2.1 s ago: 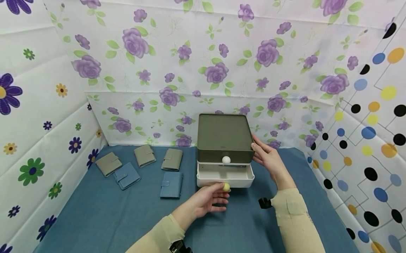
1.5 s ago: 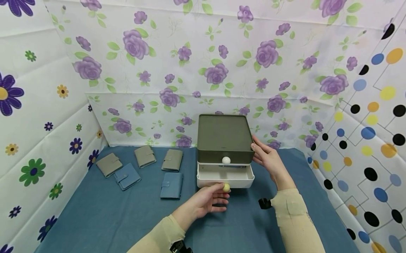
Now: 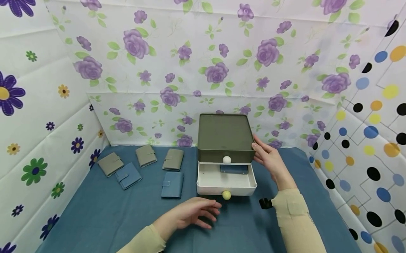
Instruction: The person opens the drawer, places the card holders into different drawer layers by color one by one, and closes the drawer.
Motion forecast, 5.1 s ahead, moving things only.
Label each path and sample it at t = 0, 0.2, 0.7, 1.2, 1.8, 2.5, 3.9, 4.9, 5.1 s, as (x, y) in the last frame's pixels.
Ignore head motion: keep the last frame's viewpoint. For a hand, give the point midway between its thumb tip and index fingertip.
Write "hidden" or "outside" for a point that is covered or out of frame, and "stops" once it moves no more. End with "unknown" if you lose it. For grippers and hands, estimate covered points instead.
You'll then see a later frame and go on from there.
blue card holder: (173, 184) (173, 184) (173, 184) (173, 184) (174, 185) (174, 185) (193, 179) (211, 180) (211, 179)
left hand: (215, 201) (203, 200) (183, 182) (177, 178) (174, 183) (174, 184) (194, 177) (210, 178) (210, 177)

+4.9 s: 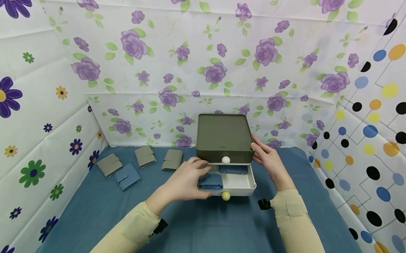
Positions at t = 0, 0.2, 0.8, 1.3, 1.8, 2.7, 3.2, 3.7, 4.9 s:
left hand: (209, 179) (209, 178) (208, 175) (208, 175) (207, 175) (206, 173) (203, 174) (202, 174) (187, 174)

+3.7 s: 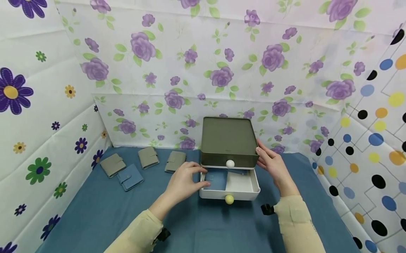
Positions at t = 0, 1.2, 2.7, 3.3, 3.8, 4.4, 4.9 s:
left hand: (206, 177) (191, 177) (146, 181) (139, 181) (135, 179) (134, 177) (133, 177)

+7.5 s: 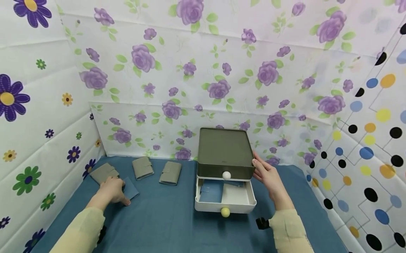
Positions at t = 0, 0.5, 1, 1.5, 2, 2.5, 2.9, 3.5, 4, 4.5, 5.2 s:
blue card holder: (128, 189) (128, 189) (127, 189) (127, 189) (135, 183) (153, 176) (164, 178) (177, 181) (187, 182) (197, 185) (225, 192)

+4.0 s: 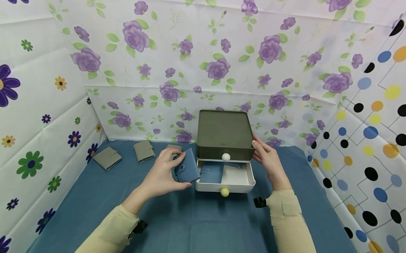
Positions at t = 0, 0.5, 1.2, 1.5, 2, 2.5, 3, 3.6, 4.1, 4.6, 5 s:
blue card holder: (187, 167) (196, 169) (224, 176) (231, 177) (241, 178) (242, 175) (240, 175) (240, 175) stops
left hand: (186, 167) (196, 169) (222, 177) (229, 178) (239, 181) (238, 180) (236, 177) (236, 176) (236, 176) (238, 174) (234, 168)

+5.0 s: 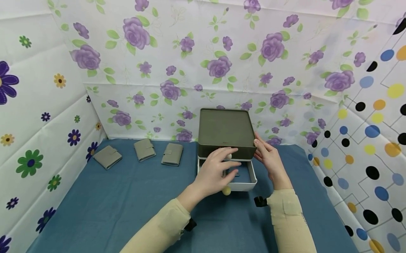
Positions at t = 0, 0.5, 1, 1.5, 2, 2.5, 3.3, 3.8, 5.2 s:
left hand: (236, 167) (222, 164) (220, 178) (227, 201) (225, 195) (226, 190) (227, 187) (227, 186) (226, 183)

